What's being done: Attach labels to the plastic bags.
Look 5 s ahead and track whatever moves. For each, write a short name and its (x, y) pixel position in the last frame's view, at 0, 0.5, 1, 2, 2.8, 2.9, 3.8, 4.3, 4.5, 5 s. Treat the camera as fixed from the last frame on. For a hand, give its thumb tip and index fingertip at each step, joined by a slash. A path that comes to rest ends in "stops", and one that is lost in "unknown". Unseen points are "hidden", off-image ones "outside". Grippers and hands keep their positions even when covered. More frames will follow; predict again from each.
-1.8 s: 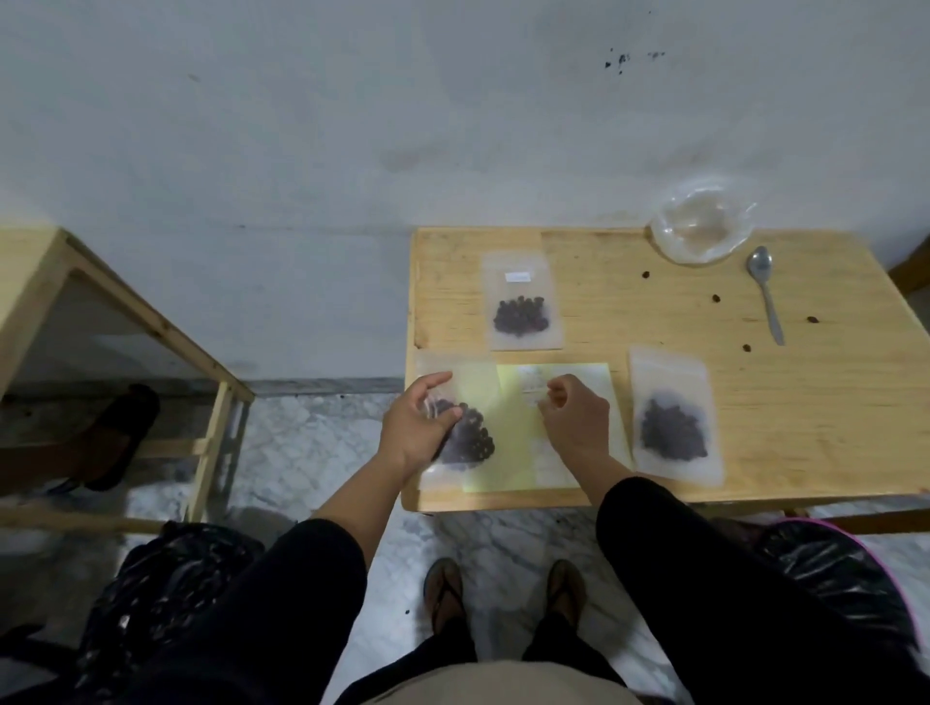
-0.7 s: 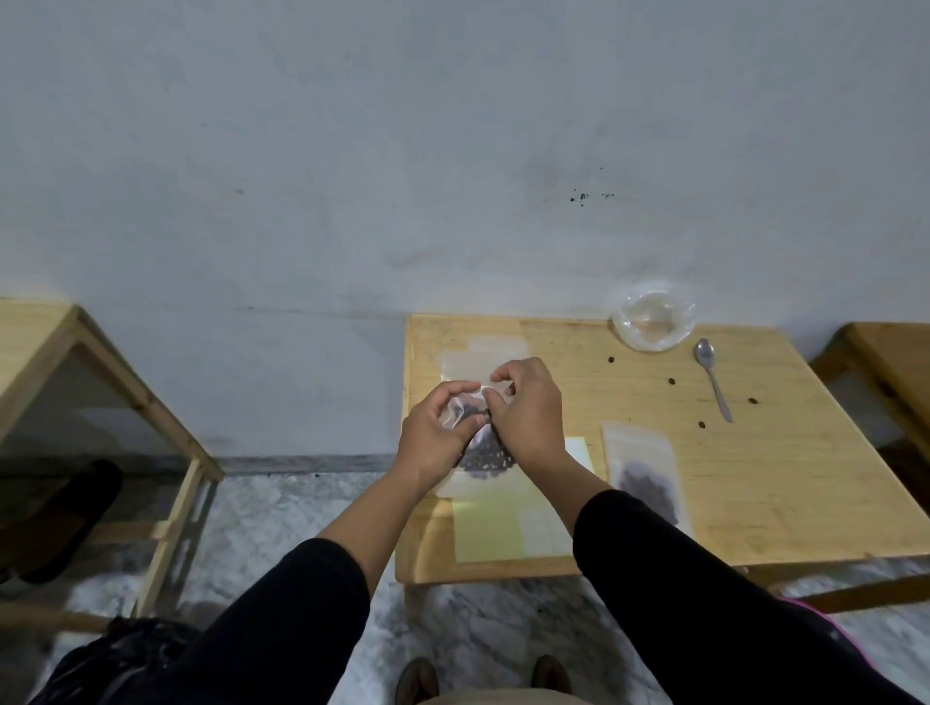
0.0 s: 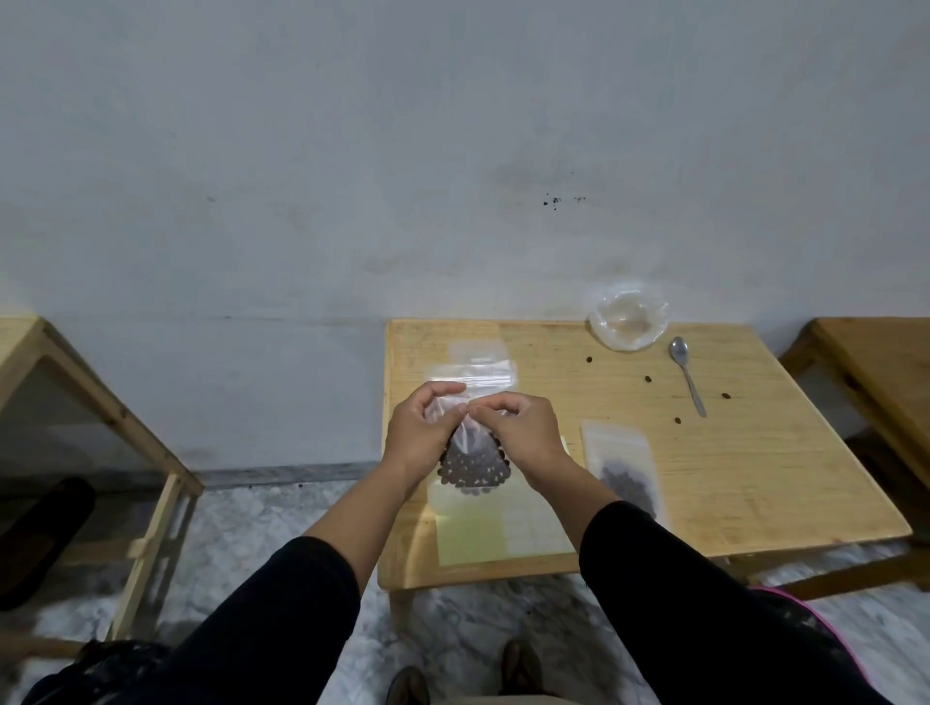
zip pouch of coffee beans: (472, 440) (474, 409) (484, 379) stops
zip pouch of coffee beans: (622, 474) (622, 474) (622, 474) (622, 474) (631, 477) (631, 479) (490, 484) (448, 504) (449, 496) (458, 452)
small white label: (464, 403) (471, 383) (476, 359) stops
small white label: hidden hidden hidden hidden hidden hidden hidden (500, 460) (498, 451) (465, 409)
left hand: (465, 401)/(466, 388) (459, 371)/(465, 362) (466, 360)/(459, 346) (482, 361)/(472, 339) (597, 464)/(598, 459) (599, 461)/(593, 451) (480, 445)/(483, 422) (438, 466)/(443, 444) (440, 458)/(443, 435) (451, 412)/(450, 388)
right hand: (471, 407)/(468, 405) (481, 401)/(482, 401) (498, 365)/(496, 362) (513, 391)/(521, 388) (644, 474)/(650, 473) (645, 479)/(648, 473) (528, 452)/(517, 446) (512, 455)/(505, 457) (509, 447)/(506, 449) (480, 409)/(477, 406)

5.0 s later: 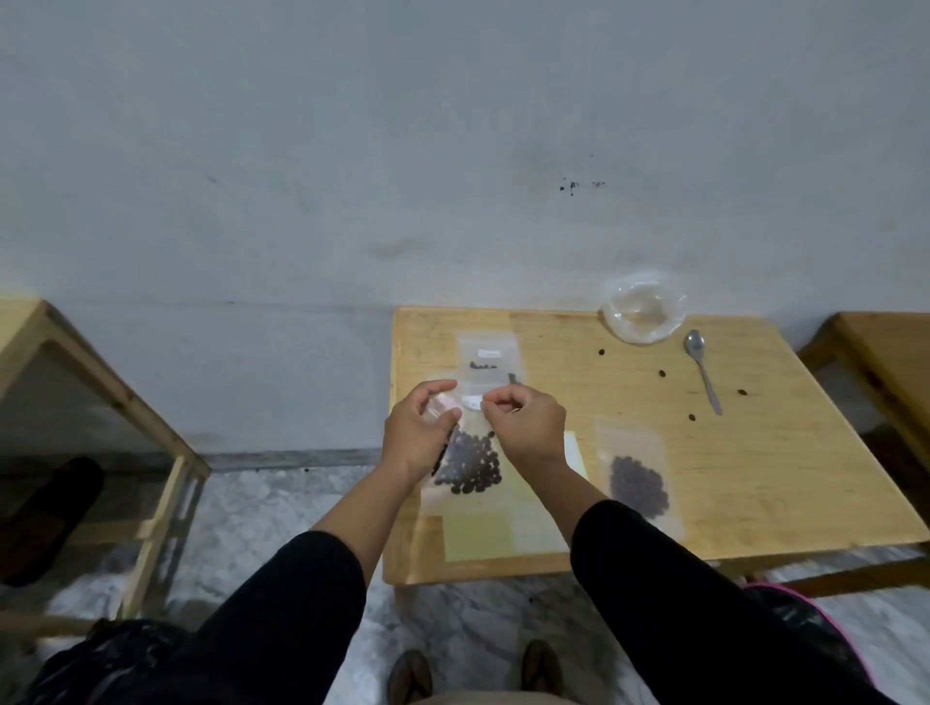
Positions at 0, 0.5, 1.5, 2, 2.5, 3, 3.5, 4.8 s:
zip pouch of coffee beans: (465, 448) (464, 429) (480, 375) (494, 363) stops
zip pouch of coffee beans: (636, 478) (636, 478) (636, 478) (636, 478) (636, 478) (636, 478) (646, 473) (456, 474)
small white label: (472, 401) (466, 379) (475, 344) (483, 340) stops
left hand: (458, 406)/(458, 381) (462, 381)/(463, 372) (462, 335)/(468, 330) (475, 354)/(463, 340) (482, 351)/(474, 340) (568, 393)/(561, 369) (623, 470)/(609, 445) (440, 441)/(437, 421)
right hand: (488, 403)/(485, 400) (476, 383)/(472, 382) (498, 366)/(494, 362) (512, 355)/(508, 353) (515, 365)/(519, 370) (613, 430)/(631, 402) (655, 481)/(656, 458) (503, 450)/(498, 449)

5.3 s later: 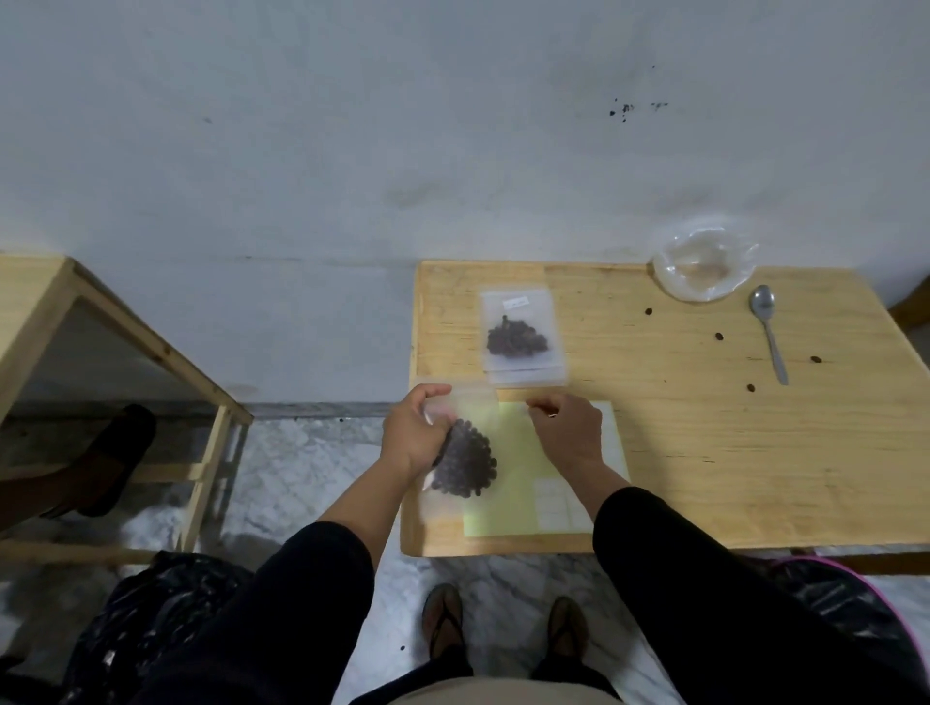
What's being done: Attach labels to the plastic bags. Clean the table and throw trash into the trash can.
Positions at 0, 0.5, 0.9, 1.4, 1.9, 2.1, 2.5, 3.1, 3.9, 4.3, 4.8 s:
zip pouch of coffee beans: (461, 449) (480, 429) (491, 415) (523, 384) (539, 329) (536, 323) (528, 336) (514, 339) stops
small white label: (527, 406) (487, 376) (496, 359) (519, 340) (527, 290) (525, 289) (521, 311) stops
loose coffee bean: (648, 311) (648, 311) (648, 311) (648, 311) (648, 311) (648, 311) (648, 311) (648, 311) (641, 319) (668, 331) hidden
left hand: (452, 414)/(451, 388) (480, 384)/(480, 355) (483, 366)/(490, 350) (522, 338)/(518, 330) (506, 288)/(519, 276) (507, 284)/(503, 270) (516, 324)/(502, 303) (566, 335)/(557, 309) (633, 351)/(609, 329) (634, 350)/(609, 327) (689, 363)/(674, 336)
right hand: (535, 404)/(530, 399) (499, 373)/(498, 369) (505, 360)/(517, 342) (526, 349)/(524, 340) (552, 302)/(546, 289) (551, 311)/(548, 298) (546, 332)/(543, 323) (597, 384)/(598, 362) (655, 327)/(644, 323) (672, 333)/(665, 333) (752, 381)/(751, 376)

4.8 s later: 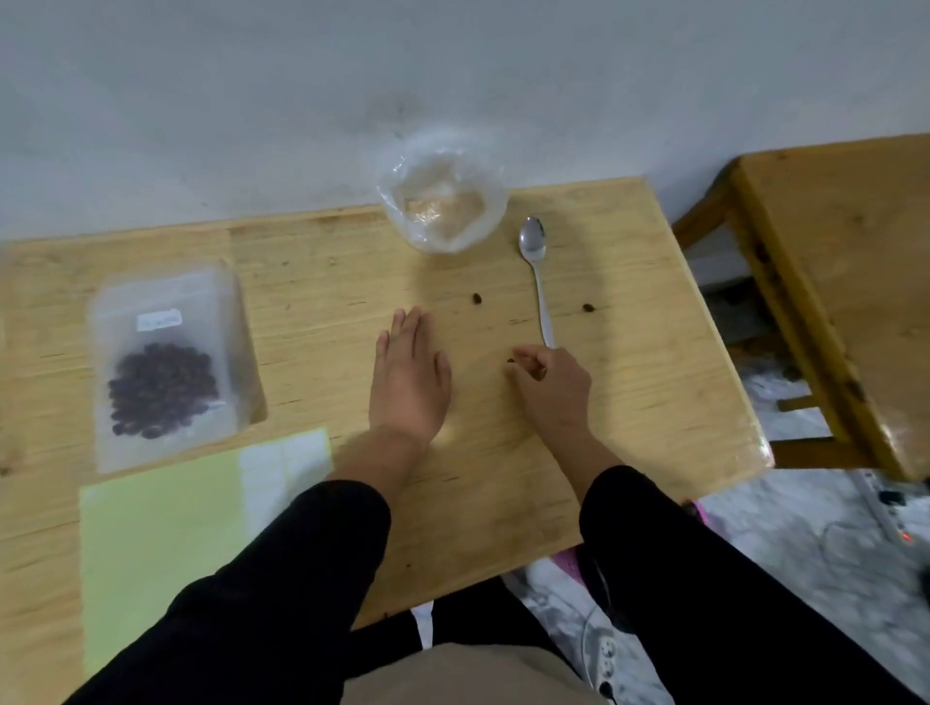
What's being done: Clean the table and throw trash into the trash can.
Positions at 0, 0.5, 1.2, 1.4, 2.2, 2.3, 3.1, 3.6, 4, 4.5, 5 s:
loose coffee bean: (589, 307) (589, 307) (589, 307) (589, 307) (589, 307) (589, 307) (589, 307) (587, 306) (607, 340) (675, 419) hidden
left hand: (436, 348)/(419, 311) (440, 348)/(421, 312) (450, 324)/(426, 292) (451, 326)/(428, 293) (451, 322)/(427, 291) (451, 323)/(425, 291) (512, 341)/(500, 305) (518, 336)/(501, 299) (520, 339)/(504, 304) (620, 438)/(619, 398) (702, 478)/(694, 440)
right hand: (511, 359)/(514, 348) (511, 361)/(513, 358) (521, 320)/(517, 326) (523, 309)/(528, 306) (475, 296)/(470, 279) (475, 294)/(472, 287) (598, 315)/(587, 317) (595, 306)/(589, 302) (611, 341)/(605, 340) (676, 421)/(677, 424) (796, 545)/(790, 540)

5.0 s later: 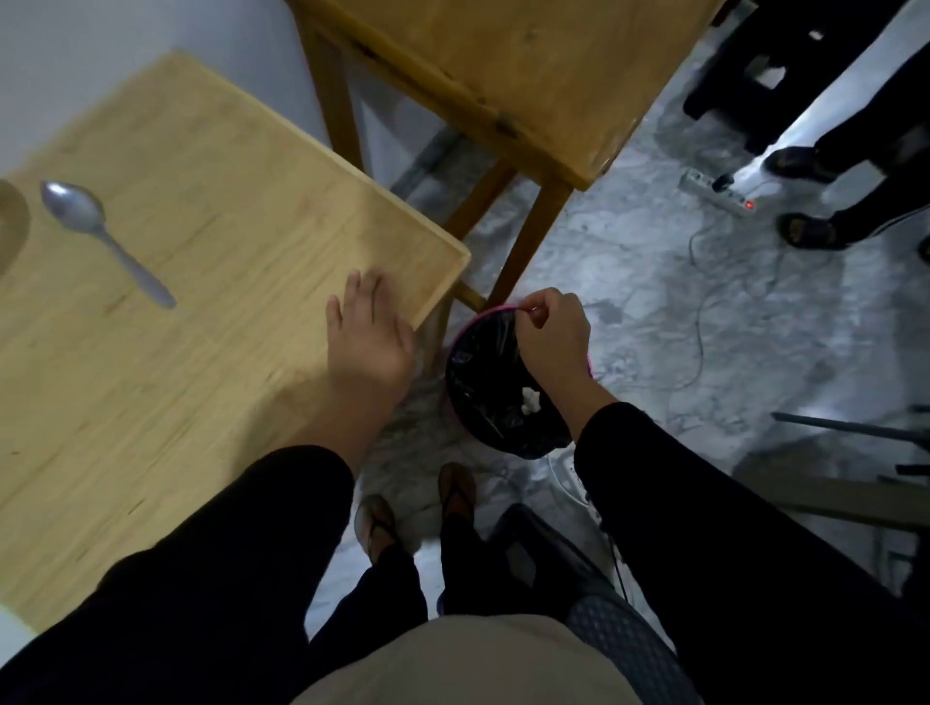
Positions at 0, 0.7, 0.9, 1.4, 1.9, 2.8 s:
left hand: (399, 316)/(384, 285) (389, 283)/(363, 243) (279, 237)/(233, 182) outside outside outside
right hand: (525, 310)/(521, 309) (472, 291)/(483, 268) (373, 243)/(387, 204) (54, 283)/(41, 239) outside outside

